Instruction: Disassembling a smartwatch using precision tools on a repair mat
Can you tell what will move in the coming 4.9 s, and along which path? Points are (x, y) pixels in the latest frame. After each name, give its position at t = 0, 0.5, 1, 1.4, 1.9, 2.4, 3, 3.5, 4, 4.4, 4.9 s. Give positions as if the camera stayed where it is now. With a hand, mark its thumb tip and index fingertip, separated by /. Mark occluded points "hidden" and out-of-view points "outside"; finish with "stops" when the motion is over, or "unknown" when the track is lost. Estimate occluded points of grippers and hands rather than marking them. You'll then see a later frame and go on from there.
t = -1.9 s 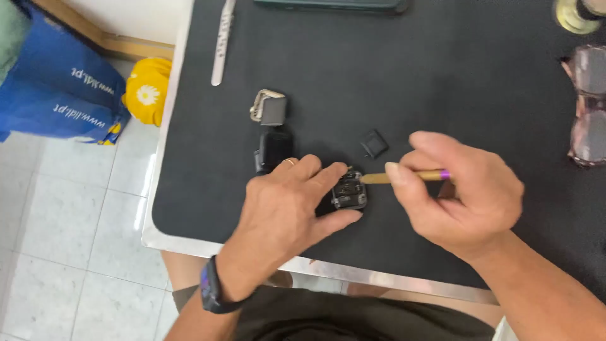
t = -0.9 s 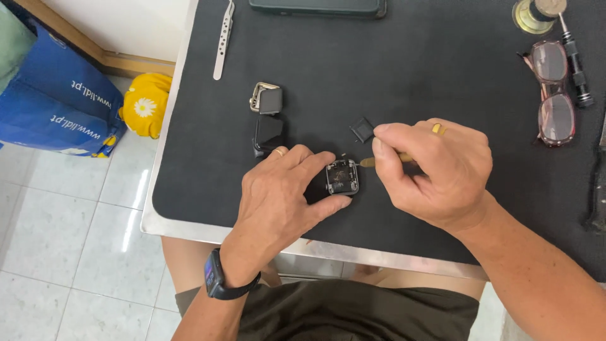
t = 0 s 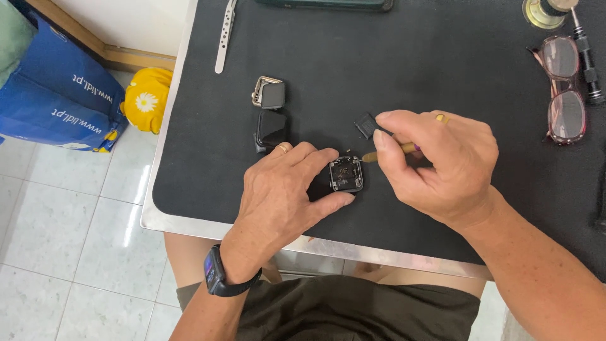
gold precision screwdriver with purple band: (396, 151) (396, 150) (387, 142) (378, 142) (367, 142) (373, 141) (381, 144) (376, 144) (372, 144) (372, 143) (376, 142)
right hand: (391, 123)/(386, 124) (392, 122)/(388, 123) (362, 120)/(373, 124) (355, 129)/(340, 132) (365, 134)/(351, 131) (364, 134)/(356, 126) (365, 135)/(356, 129) (374, 139)/(355, 133) (371, 143)/(351, 130) (374, 139)/(352, 128) (365, 132)/(357, 124)

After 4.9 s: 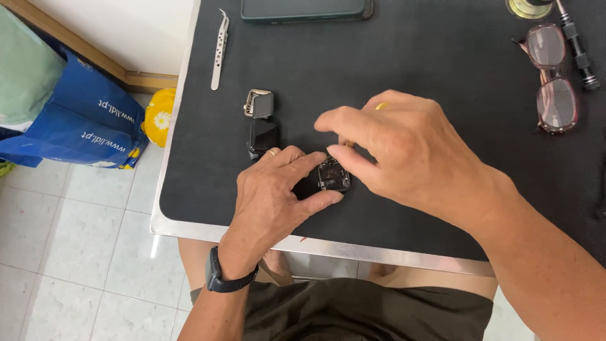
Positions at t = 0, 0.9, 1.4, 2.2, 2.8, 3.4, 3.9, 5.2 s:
right hand: (339, 134)/(327, 127) (339, 142)/(329, 124) (350, 142)/(323, 130) (346, 143)/(324, 136) (347, 150)/(319, 136) (343, 143)/(330, 133) (351, 147)/(329, 134) (345, 143)/(325, 134)

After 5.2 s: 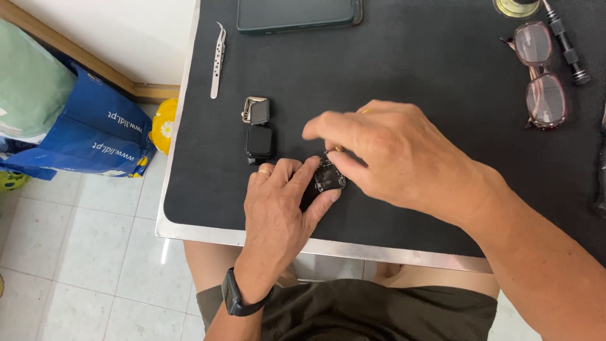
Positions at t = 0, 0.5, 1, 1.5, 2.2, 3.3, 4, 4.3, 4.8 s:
opened black smartwatch body: (329, 177) (329, 176) (330, 176) (323, 182) (324, 182) (317, 185) stops
gold precision screwdriver with purple band: (339, 148) (339, 143) (340, 144) (322, 158) (325, 153) hidden hidden hidden hidden
left hand: (337, 192)/(315, 158) (335, 190)/(315, 159) (335, 190)/(315, 158) (334, 191)/(313, 174) (334, 191)/(315, 167) (333, 188)/(309, 177) (331, 188)/(310, 181) (332, 191)/(306, 179) (326, 192)/(300, 197)
right hand: (334, 145)/(314, 137) (329, 142)/(320, 128) (337, 140)/(316, 132) (311, 148)/(305, 146) (312, 148)/(306, 140) (304, 142)/(298, 157) (311, 154)/(281, 150) (296, 145)/(285, 143) (303, 145)/(291, 164)

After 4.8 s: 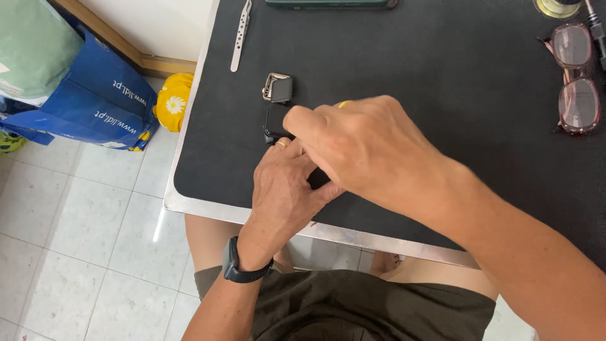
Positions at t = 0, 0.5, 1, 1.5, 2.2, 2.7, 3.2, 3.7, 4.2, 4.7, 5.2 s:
left hand: (352, 177)/(320, 181) (348, 172)/(321, 172) (355, 172)/(323, 169) (355, 171)/(329, 165) (355, 175)/(329, 165) (357, 176)/(333, 160) (358, 173)/(328, 166) stops
right hand: (334, 125)/(322, 143) (340, 146)/(285, 131) (345, 125)/(306, 133) (336, 129)/(306, 133) (323, 126)/(316, 119) (328, 127)/(311, 121) (339, 135)/(303, 130) (337, 132)/(302, 131) (331, 128)/(308, 122) (324, 126)/(310, 115) (325, 126)/(310, 123)

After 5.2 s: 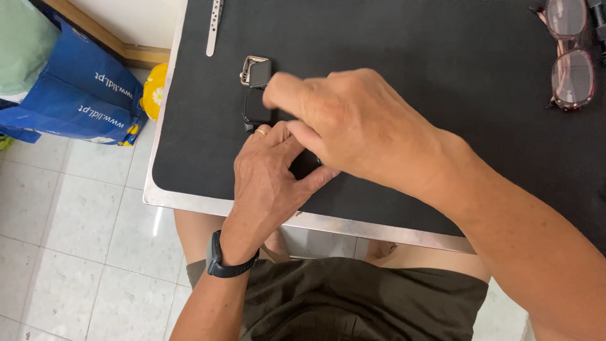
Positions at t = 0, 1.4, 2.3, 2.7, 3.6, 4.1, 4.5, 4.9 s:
opened black smartwatch body: (321, 159) (320, 158) (325, 157) (338, 152) (328, 162) stops
gold precision screwdriver with purple band: hidden hidden hidden (406, 89) (399, 99) (364, 127) (354, 130) (357, 131)
left hand: (339, 160)/(313, 154) (338, 159)/(313, 156) (336, 162)/(309, 155) (349, 179)/(305, 162) (338, 180)/(321, 147) (340, 180)/(321, 147) (334, 176)/(320, 144) (333, 176)/(320, 145)
right hand: (299, 110)/(282, 107) (313, 107)/(292, 112) (308, 118)/(282, 114) (382, 91)/(385, 57) (380, 93)/(381, 54) (337, 121)/(338, 105) (332, 124)/(334, 111) (332, 124)/(336, 111)

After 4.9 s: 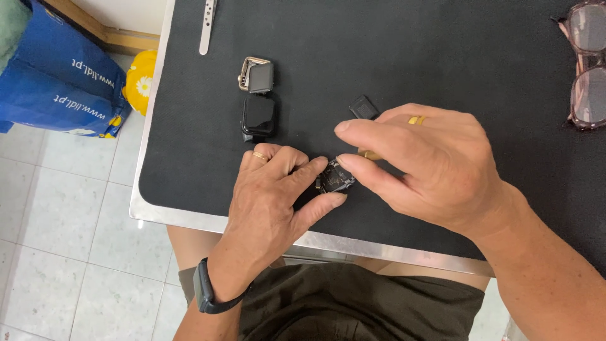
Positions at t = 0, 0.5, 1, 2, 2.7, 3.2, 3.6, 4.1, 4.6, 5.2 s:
gold precision screwdriver with purple band: (372, 155) (368, 155) (364, 153) (356, 151) hidden hidden hidden hidden hidden hidden
right hand: (343, 144)/(350, 133) (342, 143)/(347, 134) (347, 139)/(341, 149) (349, 155)/(344, 143) (329, 148)/(318, 158) (339, 157)/(305, 162) (328, 147)/(327, 149) (333, 149)/(331, 148) (336, 153)/(326, 163) (334, 151)/(331, 155)

